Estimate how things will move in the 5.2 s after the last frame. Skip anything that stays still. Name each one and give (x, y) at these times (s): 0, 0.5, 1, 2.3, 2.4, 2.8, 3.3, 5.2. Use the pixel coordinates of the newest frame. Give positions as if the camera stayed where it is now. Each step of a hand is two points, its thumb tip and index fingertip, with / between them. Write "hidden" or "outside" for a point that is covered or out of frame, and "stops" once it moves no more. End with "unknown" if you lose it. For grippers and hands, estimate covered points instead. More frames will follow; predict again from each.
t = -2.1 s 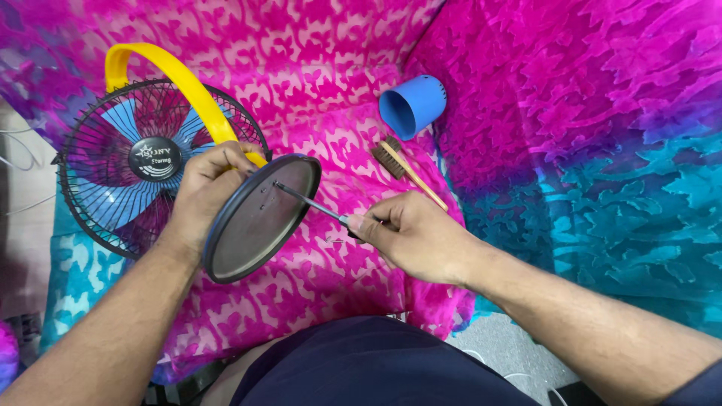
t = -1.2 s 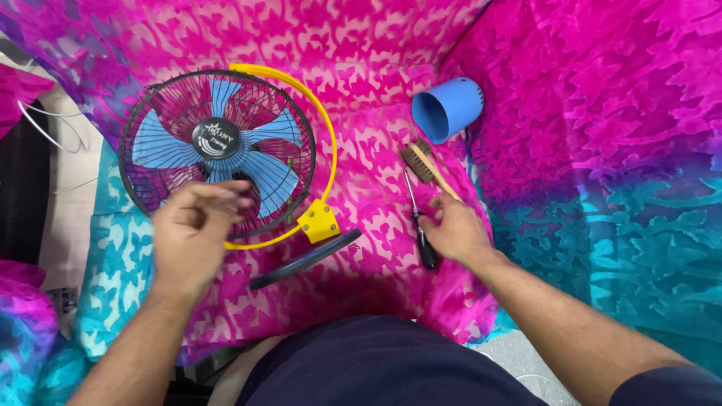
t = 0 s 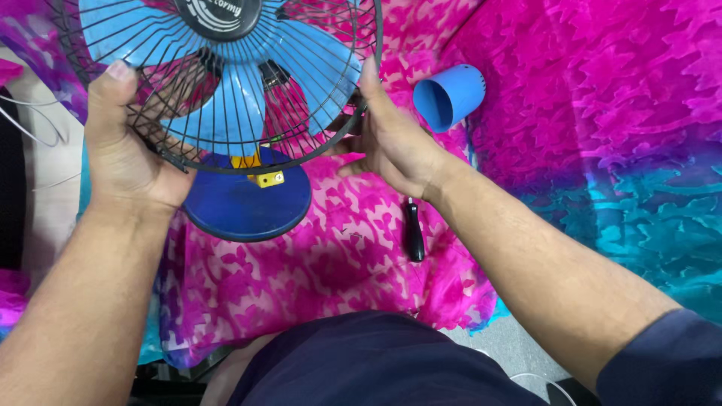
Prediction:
table fan with blue blades and yellow arm: (226, 51) (271, 56) (295, 90) (313, 87) (311, 83) (309, 84) (308, 86) hidden
blue plastic motor cover: (449, 97) (449, 97) (449, 97) (449, 97) (449, 97) (449, 97) (449, 97) (449, 79)
thin green and yellow pen-like tool: (239, 169) (239, 169) (239, 169) (244, 166) (244, 166) (172, 175) (192, 163) (192, 163)
left hand: (123, 78)/(164, 46) (204, 101)/(207, 43) (244, 136)/(229, 76) (230, 178)/(223, 163) (230, 180)/(223, 169) (172, 193)/(161, 191) (243, 173)/(185, 125) unknown
right hand: (371, 62)/(317, 97) (356, 113)/(343, 84) (363, 136)/(360, 108) (371, 124)/(388, 98) (372, 119)/(389, 95) (368, 124)/(388, 99) (358, 146)/(397, 99) (445, 61)/(481, 51)

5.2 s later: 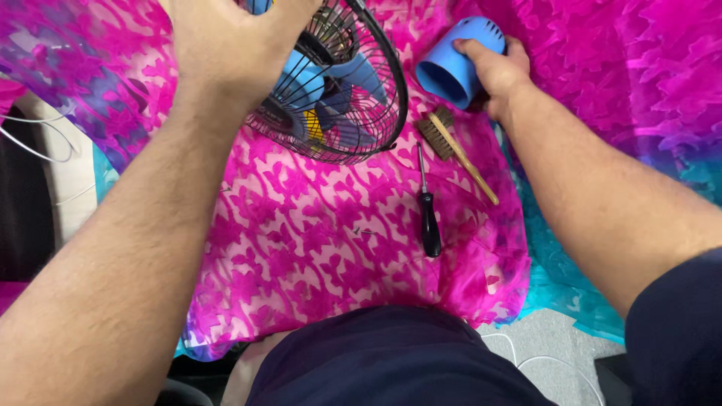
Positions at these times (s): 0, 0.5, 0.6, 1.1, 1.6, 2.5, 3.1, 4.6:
table fan with blue blades and yellow arm: hidden hidden (297, 83) (299, 81) (298, 75) (283, 95) stops
black-handled screwdriver: (426, 205) (426, 205) (426, 205) (426, 205) (426, 205) (426, 205) (426, 205) (463, 175)
blue plastic motor cover: (460, 61) (373, 19) (359, 24) (340, 36) outside stops
wooden-handled brush: (457, 152) hidden hidden hidden hidden (446, 157) (468, 148) (479, 146)
right hand: (456, 42)/(497, 27) (373, 17)/(382, 11) (368, 25)/(372, 21) (348, 41)/(345, 17) (449, 30)/(404, 42) (432, 156)/(446, 144) (466, 157)/(479, 156) (456, 176)/(471, 163)

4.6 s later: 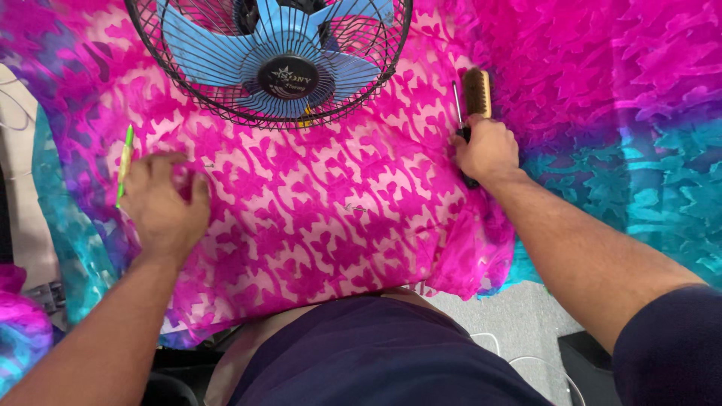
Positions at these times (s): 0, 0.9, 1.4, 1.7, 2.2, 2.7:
black-handled screwdriver: (464, 138) (501, 132) stops
left hand: (201, 182)/(181, 162) (254, 210)/(231, 180) (250, 175)/(186, 109) (249, 156)/(179, 72) (251, 160)/(183, 81) (248, 160)/(192, 92)
right hand: (453, 141)/(469, 127) (386, 194)/(396, 147) (341, 152)/(359, 52) (324, 144)/(344, 19) (339, 141)/(364, 20) (352, 151)/(367, 69)

